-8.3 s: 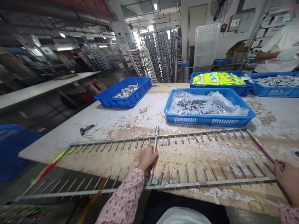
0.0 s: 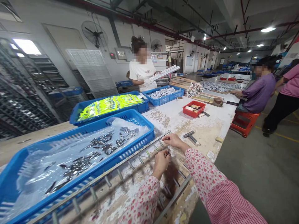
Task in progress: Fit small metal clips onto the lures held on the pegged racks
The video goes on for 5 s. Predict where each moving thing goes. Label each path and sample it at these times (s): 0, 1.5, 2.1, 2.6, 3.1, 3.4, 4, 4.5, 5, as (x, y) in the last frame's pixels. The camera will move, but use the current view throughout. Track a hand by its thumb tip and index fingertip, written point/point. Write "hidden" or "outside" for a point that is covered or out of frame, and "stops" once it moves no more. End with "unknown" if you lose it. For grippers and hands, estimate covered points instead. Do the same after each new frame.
handful of small shiny metal pieces: (167, 154) (172, 156) (172, 156) (171, 165) (163, 167) (159, 162) (163, 160) (162, 160) (165, 161)
left hand: (168, 154)/(170, 157) (176, 156)/(173, 158) (176, 154)/(175, 157) (173, 152)/(174, 157) (171, 165)/(169, 169) (162, 160)/(164, 164) (164, 159)/(167, 161) (164, 158)/(166, 161) (167, 161)/(167, 163)
right hand: (166, 142)/(163, 141) (183, 162)/(183, 162) (183, 162)/(182, 163) (175, 165)/(176, 170) (171, 161)/(173, 166) (164, 146)/(161, 145) (162, 147)/(158, 147) (164, 147)/(161, 147) (177, 169)/(176, 169)

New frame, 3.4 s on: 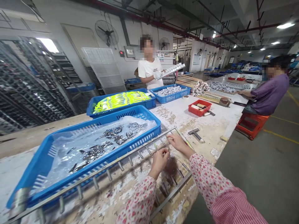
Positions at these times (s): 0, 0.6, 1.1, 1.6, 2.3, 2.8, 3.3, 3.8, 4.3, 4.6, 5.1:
handful of small shiny metal pieces: (165, 154) (168, 153) (167, 152) (170, 154) (170, 153) (170, 159) (164, 162) (161, 156) (161, 157) (165, 156) (165, 160)
left hand: (168, 153)/(169, 156) (170, 152)/(172, 154) (169, 151)/(171, 153) (172, 154)/(172, 156) (174, 150)/(174, 154) (171, 146)/(173, 152) (172, 160)/(168, 166) (163, 156)/(164, 156) (163, 157)/(165, 160) (168, 158)/(166, 160) (169, 161)/(168, 164)
right hand: (170, 140)/(167, 139) (168, 141)/(164, 141) (170, 141)/(166, 141) (181, 162)/(180, 162) (181, 160)/(179, 163) (172, 162)/(174, 162) (171, 155)/(171, 159) (162, 144)/(158, 143) (166, 146)/(162, 144) (178, 172)/(176, 173) (176, 170)/(176, 171)

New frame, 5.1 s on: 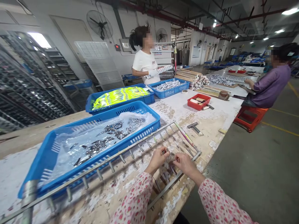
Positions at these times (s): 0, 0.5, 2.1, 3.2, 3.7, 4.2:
handful of small shiny metal pieces: (164, 152) (164, 153) (153, 158) (151, 155) (153, 156) (155, 159)
left hand: (168, 153)/(167, 156) (168, 153)/(166, 156) (160, 157)/(159, 157) (153, 154)/(156, 156) (157, 155)/(158, 160) (160, 158)/(158, 164)
right hand: (175, 161)/(175, 162) (174, 162)/(174, 163) (160, 152)/(160, 155) (153, 143)/(151, 142) (159, 147)/(159, 147) (169, 168)/(167, 167)

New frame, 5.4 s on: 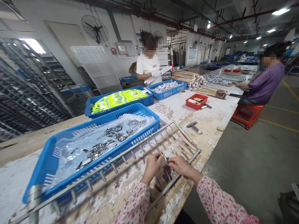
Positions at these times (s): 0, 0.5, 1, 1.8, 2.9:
handful of small shiny metal pieces: (158, 159) (154, 160) (148, 162) (147, 162) (152, 164)
right hand: (170, 165)/(170, 169) (156, 162)/(160, 163) (154, 158)/(156, 161) (149, 146)/(146, 144) (153, 147)/(148, 146)

